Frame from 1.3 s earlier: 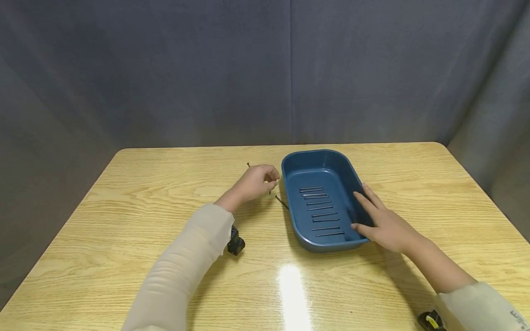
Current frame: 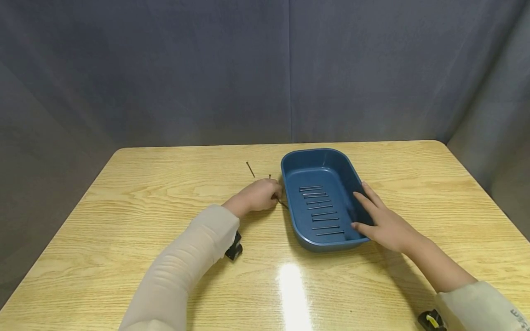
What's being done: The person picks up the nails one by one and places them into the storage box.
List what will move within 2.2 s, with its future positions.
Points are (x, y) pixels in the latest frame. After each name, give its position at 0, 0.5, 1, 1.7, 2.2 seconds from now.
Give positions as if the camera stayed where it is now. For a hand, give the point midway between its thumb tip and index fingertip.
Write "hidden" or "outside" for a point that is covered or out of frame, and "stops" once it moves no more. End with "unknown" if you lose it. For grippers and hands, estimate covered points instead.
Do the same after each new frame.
thin dark metal nail: (282, 203) (281, 206) (278, 207) (267, 188) (275, 179)
left hand: (278, 197) (272, 201) (270, 203) (260, 188) (265, 182)

